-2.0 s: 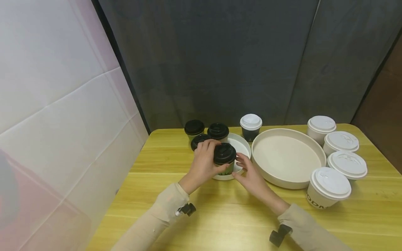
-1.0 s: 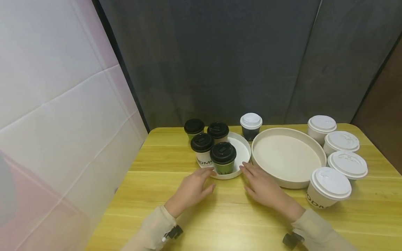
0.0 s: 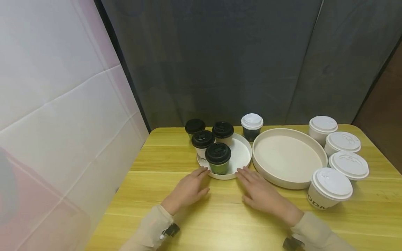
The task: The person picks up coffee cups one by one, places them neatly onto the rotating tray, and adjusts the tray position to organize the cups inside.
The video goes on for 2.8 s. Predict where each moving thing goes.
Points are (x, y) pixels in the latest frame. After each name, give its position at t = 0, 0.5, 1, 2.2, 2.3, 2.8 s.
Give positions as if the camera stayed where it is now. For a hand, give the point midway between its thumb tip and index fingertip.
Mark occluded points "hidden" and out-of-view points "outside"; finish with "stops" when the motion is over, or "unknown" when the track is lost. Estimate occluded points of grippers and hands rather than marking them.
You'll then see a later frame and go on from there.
green cup with black lid: (218, 158) (214, 157) (211, 157) (208, 155) stops
white lettered cup with black lid: (203, 146) (204, 141) (205, 139) (207, 135) stops
left hand: (201, 178) (195, 176) (192, 173) (186, 162) (184, 160) (184, 127)
right hand: (230, 183) (223, 187) (218, 189) (212, 185) (213, 181) (208, 140)

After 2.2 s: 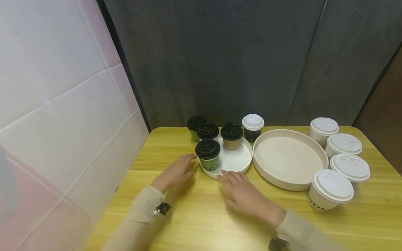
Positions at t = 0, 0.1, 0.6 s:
left hand: (186, 162) (185, 160) (185, 127)
right hand: (213, 186) (213, 181) (208, 140)

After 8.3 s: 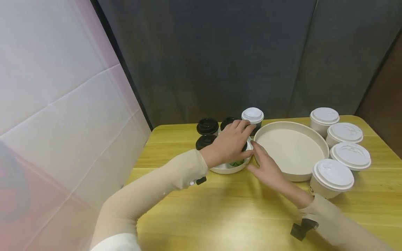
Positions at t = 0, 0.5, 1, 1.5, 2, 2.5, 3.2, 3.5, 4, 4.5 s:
white lettered cup with white lid: (330, 179) (330, 179) (330, 179) (330, 179) (328, 179) (327, 178) (327, 178) (329, 177) (326, 157) (296, 125)
left hand: (245, 138) (248, 148) (257, 166) (276, 175) (291, 179) (294, 183) (298, 183) (299, 181) (297, 166) (276, 137)
right hand: (241, 151) (257, 160) (278, 167) (309, 166) (321, 170) (320, 172) (321, 171) (325, 170) (320, 149) (290, 119)

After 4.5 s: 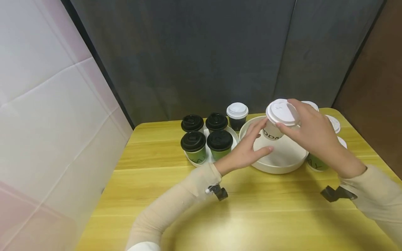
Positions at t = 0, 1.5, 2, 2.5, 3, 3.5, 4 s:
white lettered cup with white lid: (280, 120) (252, 128) stops
left hand: (261, 132) (240, 133) (239, 135) (237, 138) (255, 162) unknown
right hand: (274, 114) (243, 120) (241, 120) (241, 121) (251, 129) (267, 174) (267, 177)

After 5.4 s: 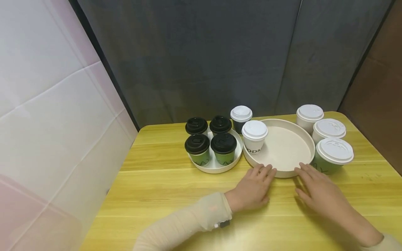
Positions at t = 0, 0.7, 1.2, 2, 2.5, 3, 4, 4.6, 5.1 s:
white lettered cup with white lid: (254, 137) (254, 137) (255, 133) (255, 130) (258, 126) stops
left hand: (263, 182) (264, 181) (266, 182) (260, 179) (253, 175) (248, 173) (282, 173) (298, 169) (298, 169)
right hand: (285, 179) (285, 179) (278, 181) (282, 179) (272, 182) (266, 183) (323, 148) stops

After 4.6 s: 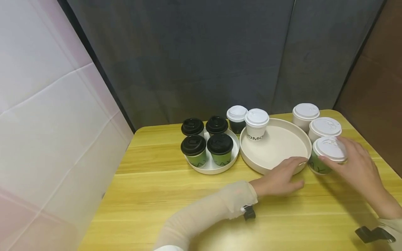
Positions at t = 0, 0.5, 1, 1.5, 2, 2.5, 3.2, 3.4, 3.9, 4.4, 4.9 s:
green cup with white lid: (327, 155) (327, 156) (330, 154) (331, 150) (327, 149) (317, 145) (294, 140) (287, 139) (272, 137) (264, 137) (259, 138)
left hand: (295, 168) (295, 169) (296, 165) (294, 163) (297, 155) (293, 150) (275, 148) (268, 147) (255, 145) (248, 144) (245, 144)
right hand: (318, 146) (317, 146) (323, 143) (323, 139) (319, 138) (308, 134) (286, 131) (278, 131) (263, 129) (255, 129) (252, 131)

